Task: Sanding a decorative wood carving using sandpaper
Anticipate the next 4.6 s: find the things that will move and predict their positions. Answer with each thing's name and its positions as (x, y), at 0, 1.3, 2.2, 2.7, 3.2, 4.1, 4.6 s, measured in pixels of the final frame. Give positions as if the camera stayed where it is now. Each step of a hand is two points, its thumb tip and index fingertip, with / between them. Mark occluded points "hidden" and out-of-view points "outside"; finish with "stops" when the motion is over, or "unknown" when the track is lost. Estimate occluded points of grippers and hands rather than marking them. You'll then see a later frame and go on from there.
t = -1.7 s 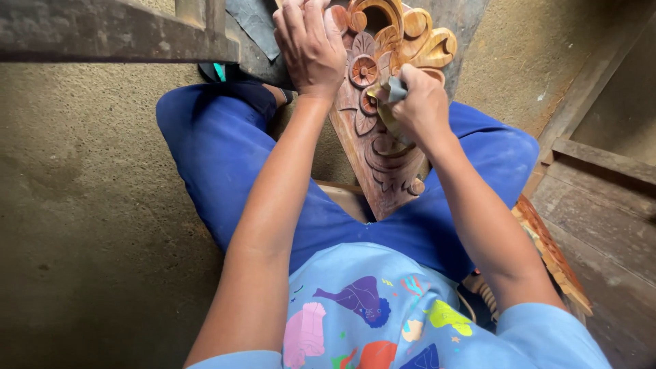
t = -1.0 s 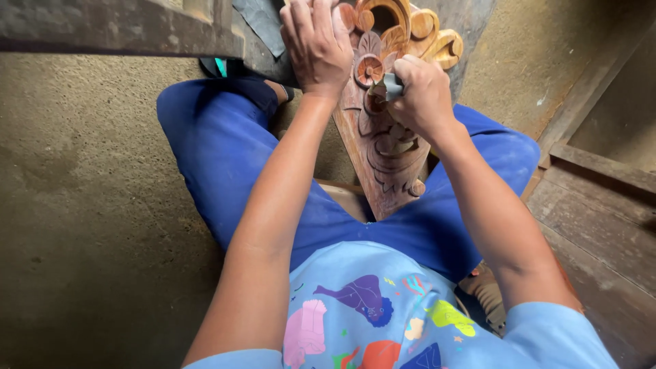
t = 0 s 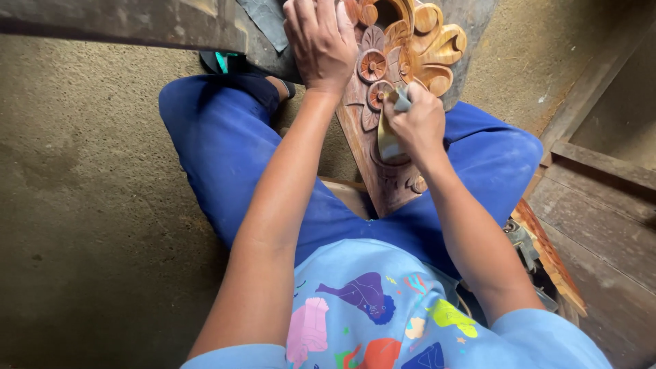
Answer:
carved wooden floral panel: (372, 66) (369, 69) (374, 69) (374, 69) (372, 60) (375, 47) (376, 47)
folded grey and yellow sandpaper: (392, 121) (398, 132) (365, 168) (349, 168) (342, 90) (339, 97) (358, 80)
left hand: (339, 4)/outside (331, 6)/(324, 0) (363, 161)/(353, 153) (365, 153)/(351, 138) (355, 90)/(345, 84) (348, 97)/(343, 95) (362, 77)/(360, 76)
right hand: (391, 92)/(399, 99) (385, 114)/(402, 122) (364, 164)/(375, 145) (343, 182)/(352, 163) (398, 99)/(403, 92) (397, 93)/(402, 87) (399, 92)/(404, 85)

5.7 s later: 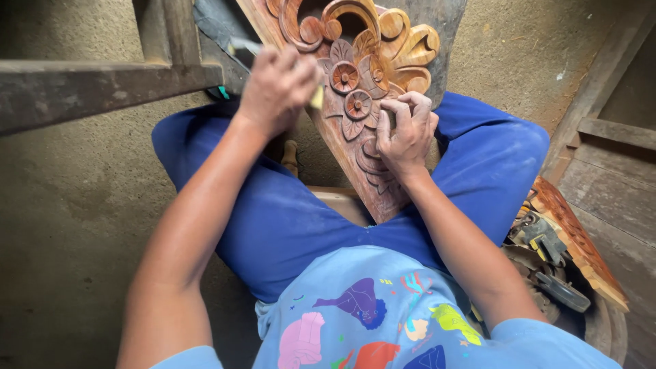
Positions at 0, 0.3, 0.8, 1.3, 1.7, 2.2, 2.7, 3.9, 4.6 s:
carved wooden floral panel: (345, 77) (345, 81) (345, 84) (343, 84) (346, 82) (344, 92) (339, 87) (354, 80) (363, 80)
folded grey and yellow sandpaper: (285, 74) (304, 125) (305, 107) (322, 129) (308, 76) (321, 139) (363, 171) (416, 142) (366, 104)
left hand: (314, 70)/(312, 66) (337, 117)/(338, 111) (350, 112)/(351, 111) (349, 129)/(347, 127) (342, 109)/(341, 106) (373, 132)/(371, 126) (365, 168)/(362, 162) (333, 121)/(322, 134) (304, 21)/(294, 11)
right hand: (382, 113)/(385, 101) (381, 112)/(384, 104) (379, 114)/(384, 107) (377, 117)/(383, 111) (382, 120)/(385, 107) (386, 113)/(386, 109) (358, 182)/(353, 159) (406, 128)/(409, 127) (365, 106)/(377, 100)

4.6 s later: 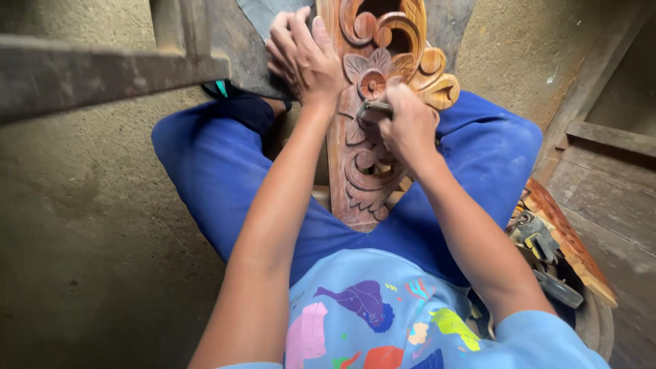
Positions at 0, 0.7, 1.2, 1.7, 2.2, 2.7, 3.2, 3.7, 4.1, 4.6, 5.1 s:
folded grey and yellow sandpaper: (375, 109) (390, 62) (394, 71) (398, 93) (405, 97) (400, 101) (374, 103) (376, 101) (387, 104) (381, 92) (373, 79)
left hand: (317, 23)/(306, 12) (325, 15)/(316, 8) (337, 24)/(317, 21) (336, 21)/(316, 17) (337, 23)/(319, 22) (336, 25)/(317, 24) (334, 26)/(317, 25) (337, 29)/(318, 23) stops
right hand: (375, 111)/(387, 106) (380, 68)/(392, 61) (381, 74)/(394, 72) (382, 78)/(396, 81) (393, 92)/(402, 91) (381, 100)/(375, 85) (373, 104)/(365, 87) (382, 105)/(371, 87) (386, 103)/(374, 90) (381, 86)/(372, 74) (371, 75)/(368, 73)

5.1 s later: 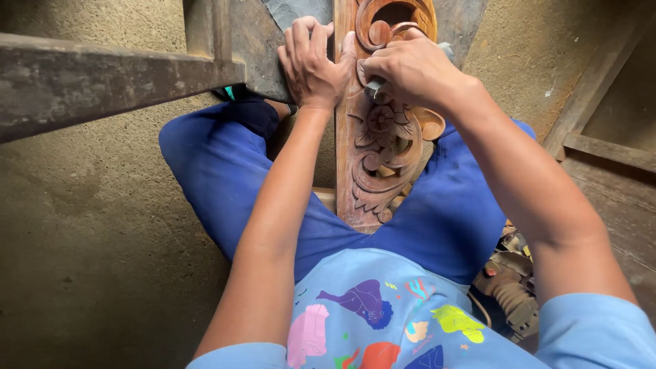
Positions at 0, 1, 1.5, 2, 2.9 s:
folded grey and yellow sandpaper: (383, 83) (428, 36) (395, 78) (422, 121) (359, 131)
left hand: (349, 36)/(331, 31) (349, 39)/(332, 34) (346, 36)/(328, 35) (342, 39)/(328, 33) (371, 97)/(369, 91)
right hand: (382, 79)/(379, 77) (374, 70)/(379, 72) (387, 76)/(401, 70) (417, 108)/(426, 99) (408, 107)/(419, 91)

